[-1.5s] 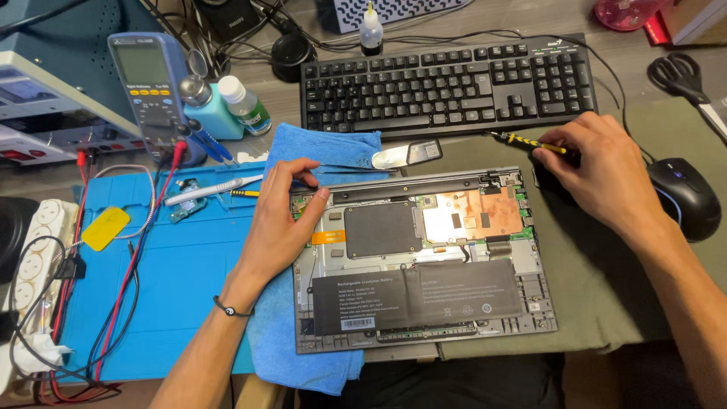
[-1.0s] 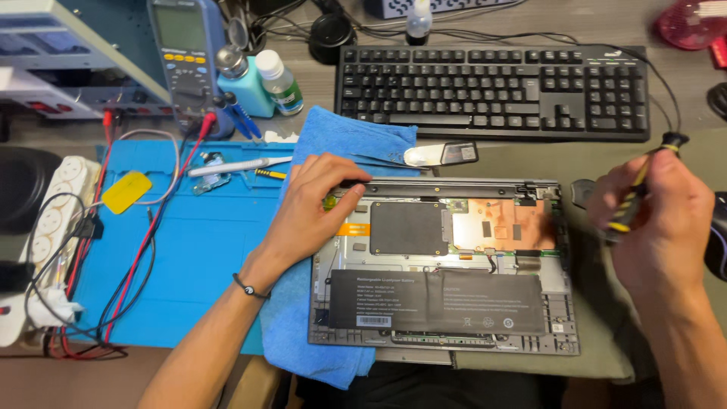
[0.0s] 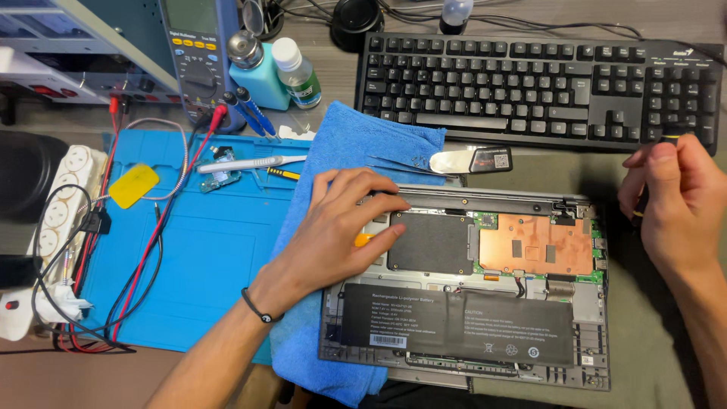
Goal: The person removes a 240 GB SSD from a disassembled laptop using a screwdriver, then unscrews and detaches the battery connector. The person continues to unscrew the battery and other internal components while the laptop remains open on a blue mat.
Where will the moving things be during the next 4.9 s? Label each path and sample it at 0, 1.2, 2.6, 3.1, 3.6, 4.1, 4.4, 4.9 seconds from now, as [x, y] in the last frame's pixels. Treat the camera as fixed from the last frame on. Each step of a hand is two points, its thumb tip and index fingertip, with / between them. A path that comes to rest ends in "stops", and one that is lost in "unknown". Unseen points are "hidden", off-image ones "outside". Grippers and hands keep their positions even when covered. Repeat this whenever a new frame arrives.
black and yellow precision screwdriver: [652, 182] [656, 159] [603, 248] [496, 284] [498, 294] [490, 290] [478, 298] [486, 294]
left hand: [403, 227]/[406, 210] [386, 195]/[378, 206] [407, 249]/[409, 212] [400, 229]/[402, 218] [391, 183]/[387, 182] [385, 189]/[385, 194] stops
right hand: [663, 144]/[636, 166] [639, 153]/[629, 174] [607, 249]/[614, 236] [496, 292]/[502, 276] [488, 304]/[501, 287] [478, 298]/[498, 285] [489, 306]/[486, 298] [465, 317]/[491, 281]

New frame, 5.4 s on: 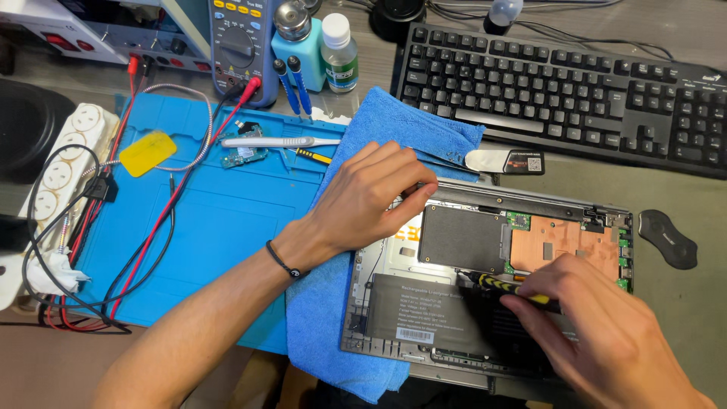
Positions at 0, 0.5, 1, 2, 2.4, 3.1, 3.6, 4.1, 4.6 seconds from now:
black and yellow precision screwdriver: [523, 291] [524, 288] [531, 290] [465, 137] [504, 156] [533, 203] [515, 194] [506, 189] [503, 190]
left hand: [431, 184]/[428, 189] [432, 185]/[428, 188] [437, 189]/[430, 193] [397, 151]/[391, 139] [382, 141]/[386, 135] [429, 194]/[422, 182] [427, 194]/[421, 189] [422, 193]/[423, 185] [399, 186]/[423, 178]
right hand: [511, 303]/[527, 296] [509, 303]/[529, 281] [528, 297]/[544, 284] [457, 137]/[477, 132] [504, 156]/[528, 150] [526, 196]/[553, 189] [494, 197]/[524, 188] [464, 189]/[542, 191] [467, 202]/[535, 187]

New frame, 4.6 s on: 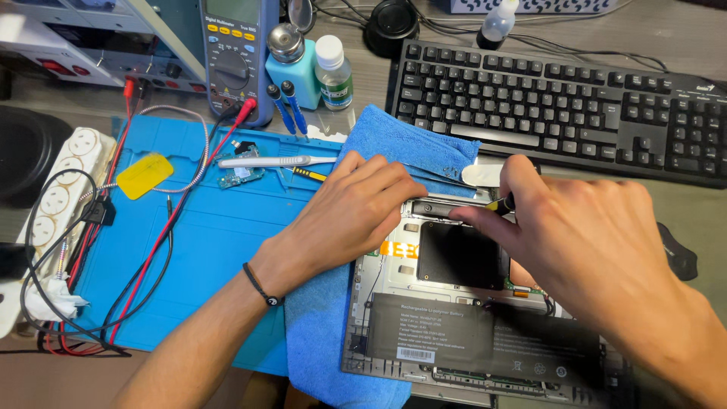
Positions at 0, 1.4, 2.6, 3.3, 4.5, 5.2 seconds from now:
black and yellow precision screwdriver: [500, 206] [502, 210] [513, 213] [504, 184] [637, 193] [639, 217]
left hand: [396, 204]/[420, 196] [406, 205]/[417, 200] [416, 205]/[423, 195] [412, 179]/[412, 177] [386, 182]/[396, 184] [391, 163]/[386, 163]
right hand: [465, 219]/[531, 202] [491, 221]/[505, 191] [512, 210]/[523, 201] [495, 183]/[520, 180] [646, 189]/[682, 188] [642, 207]/[666, 201]

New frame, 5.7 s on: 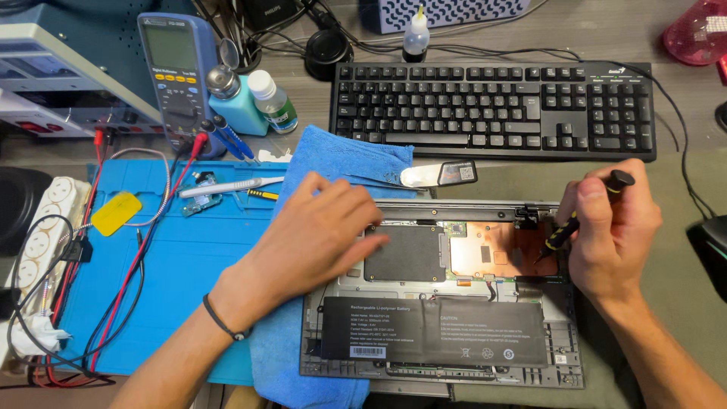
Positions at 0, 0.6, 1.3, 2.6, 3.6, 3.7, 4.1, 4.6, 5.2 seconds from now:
black and yellow precision screwdriver: [577, 220] [557, 233] [561, 233] [576, 231] [529, 224] [525, 229] [522, 227] [527, 213] [525, 234]
black 240 GB SSD: [402, 253] [404, 253] [401, 253] [407, 220] [439, 190] [440, 193] [437, 194] [434, 194] [432, 212]
left hand: [387, 242]/[370, 225] [398, 286]/[406, 234] [385, 287]/[386, 239] [384, 259]/[372, 228] [392, 208]/[395, 199] [390, 208]/[391, 199] [389, 209]/[389, 205] [386, 207]/[388, 191] [425, 255]/[406, 175]
right hand: [592, 180]/[589, 197] [567, 197]/[566, 211] [576, 193]/[576, 207] [594, 195]/[592, 208] [476, 215]/[480, 220] [476, 218]/[481, 225] [476, 211]/[476, 235] [484, 201]/[477, 229] [475, 223]/[477, 245]

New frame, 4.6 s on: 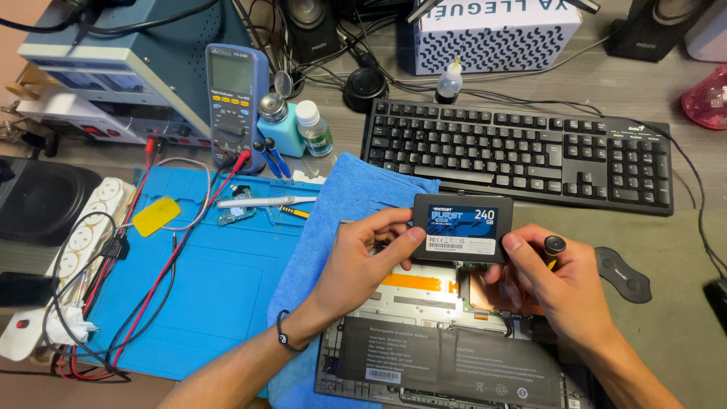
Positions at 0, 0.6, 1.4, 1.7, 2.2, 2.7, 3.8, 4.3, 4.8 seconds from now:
black and yellow precision screwdriver: [552, 254] [550, 274] [516, 301] [508, 323] [583, 286] [557, 268] [528, 272] [349, 263] [292, 269]
black 240 GB SSD: [461, 228] [460, 245] [452, 257] [442, 277] [441, 257] [430, 284] [398, 291] [265, 305] [211, 325]
left hand: [418, 237]/[419, 221] [453, 286]/[442, 209] [462, 306]/[436, 234] [457, 286]/[462, 268] [437, 257]/[442, 242] [446, 269]/[451, 252] [431, 266]/[427, 261] [284, 278]/[288, 274] [224, 303]/[227, 294]
right hand: [510, 239]/[502, 265] [502, 259]/[502, 281] [475, 288]/[484, 294] [473, 293]/[467, 273] [629, 271]/[577, 259] [568, 260]/[577, 261] [517, 275]/[522, 292] [338, 272]/[348, 282] [286, 277]/[302, 284]

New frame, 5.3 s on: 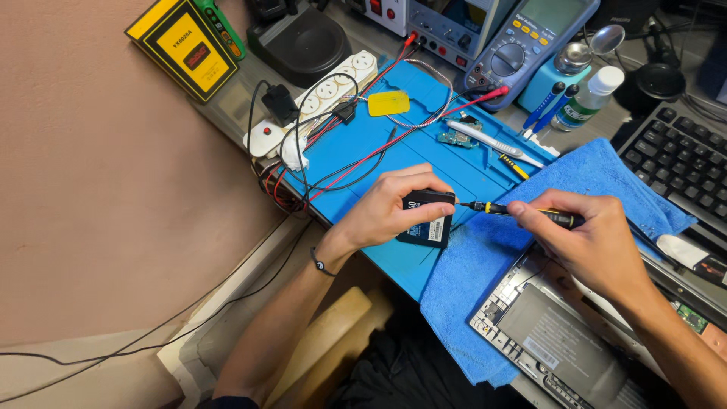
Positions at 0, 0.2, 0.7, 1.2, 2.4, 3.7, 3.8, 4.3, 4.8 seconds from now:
black and yellow precision screwdriver: [520, 211] [526, 213] [526, 217] [522, 217] [515, 203] [515, 241] stops
black 240 GB SSD: [425, 219] [429, 219] [435, 214] [430, 209] [430, 204] stops
left hand: [450, 210]/[450, 203] [458, 211]/[457, 202] [460, 213]/[467, 199] [456, 208]/[461, 196] [455, 200]/[457, 189] [448, 212]/[452, 199] stops
right hand: [514, 211]/[520, 231] [517, 217]/[525, 230] [527, 215]/[532, 242] [509, 228]/[518, 227] [501, 215]/[502, 197] [500, 244]/[496, 235] stops

